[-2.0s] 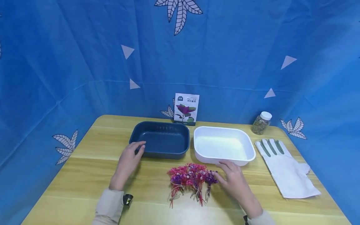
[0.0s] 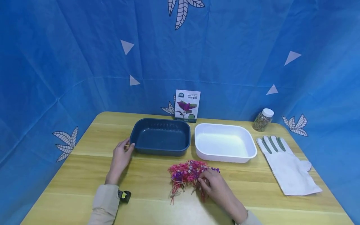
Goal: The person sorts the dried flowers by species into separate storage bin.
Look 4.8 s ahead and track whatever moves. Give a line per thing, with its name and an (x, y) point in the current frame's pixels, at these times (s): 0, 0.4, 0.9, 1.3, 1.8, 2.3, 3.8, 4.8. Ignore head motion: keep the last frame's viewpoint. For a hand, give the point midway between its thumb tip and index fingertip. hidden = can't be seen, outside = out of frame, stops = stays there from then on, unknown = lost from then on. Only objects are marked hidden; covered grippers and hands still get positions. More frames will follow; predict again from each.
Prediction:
purple dried flower sprig with pale tips: (194, 171) (196, 169) (197, 168) (193, 175) (188, 178) (188, 175) (178, 132) (170, 137)
right hand: (200, 179) (202, 174) (203, 174) (201, 175) (199, 181) (199, 180) (183, 140) (176, 136)

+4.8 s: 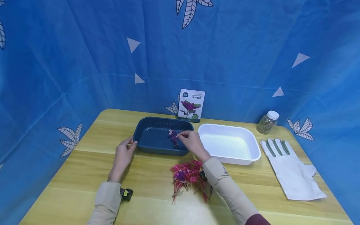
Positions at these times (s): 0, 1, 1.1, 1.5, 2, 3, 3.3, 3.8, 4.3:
small purple dried flower sprig: (180, 178) (180, 178) (180, 178) (180, 178) (180, 178) (180, 176) (181, 176) (180, 174) (183, 158)
right hand: (179, 135) (183, 155) (184, 160) (186, 174) (186, 181) (185, 181) (186, 181) (186, 180) (188, 164)

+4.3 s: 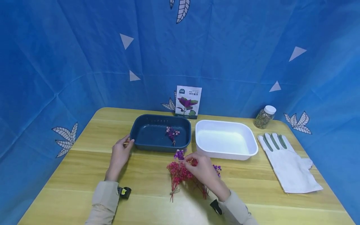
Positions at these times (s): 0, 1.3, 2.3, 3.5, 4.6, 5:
small purple dried flower sprig: (180, 156) (167, 143) stops
right hand: (185, 162) (171, 139) (210, 156) (218, 167) (216, 172) (219, 174)

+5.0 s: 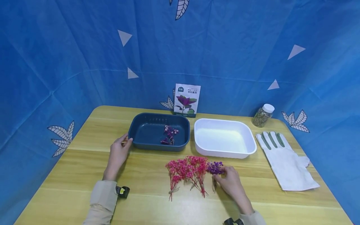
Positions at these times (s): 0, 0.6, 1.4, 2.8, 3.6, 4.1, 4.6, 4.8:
purple dried flower sprig: (215, 169) (219, 167) (213, 150) (164, 125) (153, 134) stops
right hand: (218, 173) (220, 170) (214, 153) (166, 127) (167, 130) (188, 129) (209, 134) (221, 136)

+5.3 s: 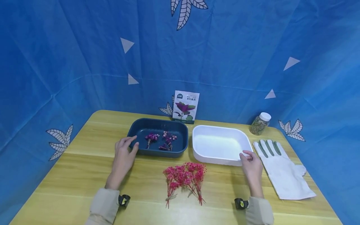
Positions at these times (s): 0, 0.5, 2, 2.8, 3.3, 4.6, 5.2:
pink dried flower sprig: (171, 179) (171, 179) (171, 179) (167, 173) (170, 170) (172, 167) (172, 163)
left hand: (140, 140) (155, 152) (171, 182) (163, 182) (164, 180) (165, 175) (166, 172)
right hand: (242, 152) (252, 155) stops

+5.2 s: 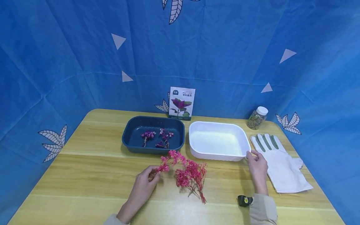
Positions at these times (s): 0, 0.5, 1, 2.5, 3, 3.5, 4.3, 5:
pink dried flower sprig: (169, 161) (186, 153) (201, 137) (205, 141) stops
left hand: (162, 170) (178, 158) (192, 142) (196, 145) (189, 166) (183, 176) (187, 179) (185, 178)

